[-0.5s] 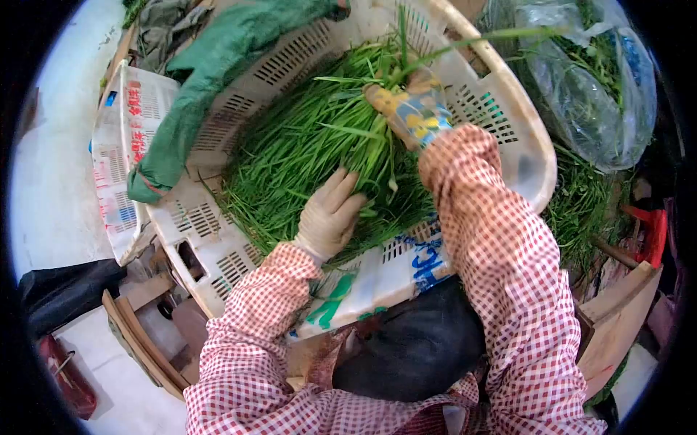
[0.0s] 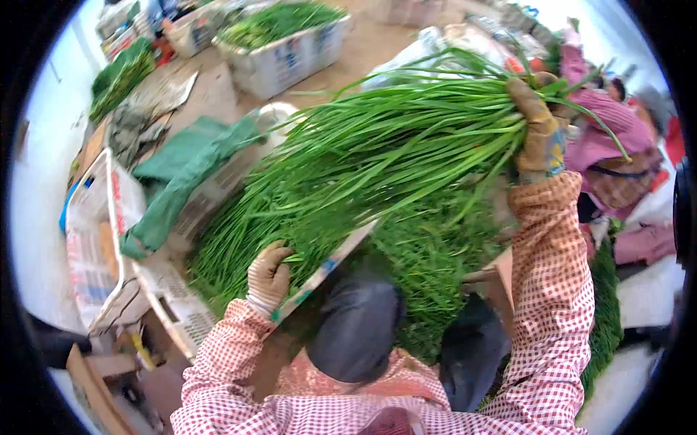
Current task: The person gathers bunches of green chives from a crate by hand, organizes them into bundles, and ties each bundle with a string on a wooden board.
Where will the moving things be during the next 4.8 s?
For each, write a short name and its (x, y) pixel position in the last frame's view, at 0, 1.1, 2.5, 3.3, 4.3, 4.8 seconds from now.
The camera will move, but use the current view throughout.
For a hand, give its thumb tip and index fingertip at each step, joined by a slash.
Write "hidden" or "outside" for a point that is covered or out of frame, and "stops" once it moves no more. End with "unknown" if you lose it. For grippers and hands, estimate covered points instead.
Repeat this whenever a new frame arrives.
large bunch of green chives: (408, 136) (453, 313) (605, 209) (494, 282) (406, 353) (409, 348)
left hand: (285, 266)/(292, 252) (393, 273)/(454, 253) (591, 202)/(595, 215) (483, 246)/(509, 272) (377, 413)/(403, 389) (406, 383)/(411, 373)
right hand: (511, 85)/(521, 80) (398, 407)/(393, 409) (596, 268)/(621, 210) (510, 301)/(513, 269) (491, 305)/(474, 290) (528, 284)/(514, 284)

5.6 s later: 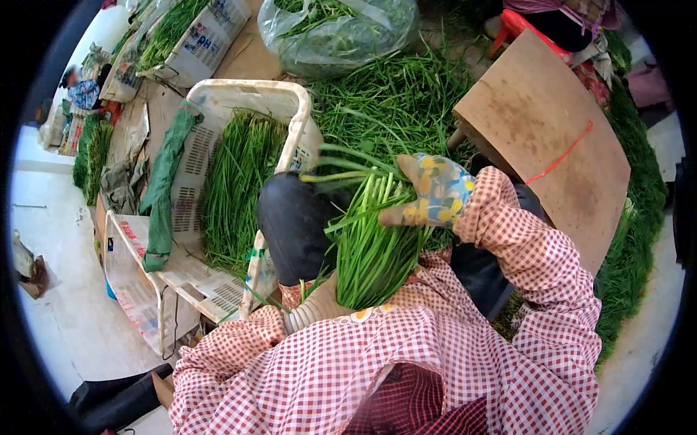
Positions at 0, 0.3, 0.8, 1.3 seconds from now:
large bunch of green chives: (374, 245) (382, 249) (417, 266) (408, 280)
few loose chive stalks: (357, 170) (364, 177) (335, 205) (334, 239)
left hand: (350, 258)/(383, 252) (362, 292)/(373, 265) (375, 312)/(383, 279) (373, 319)/(371, 264)
right hand: (389, 218)/(404, 169) (407, 192)/(415, 175) (378, 205)/(374, 205) (380, 259)/(374, 240)

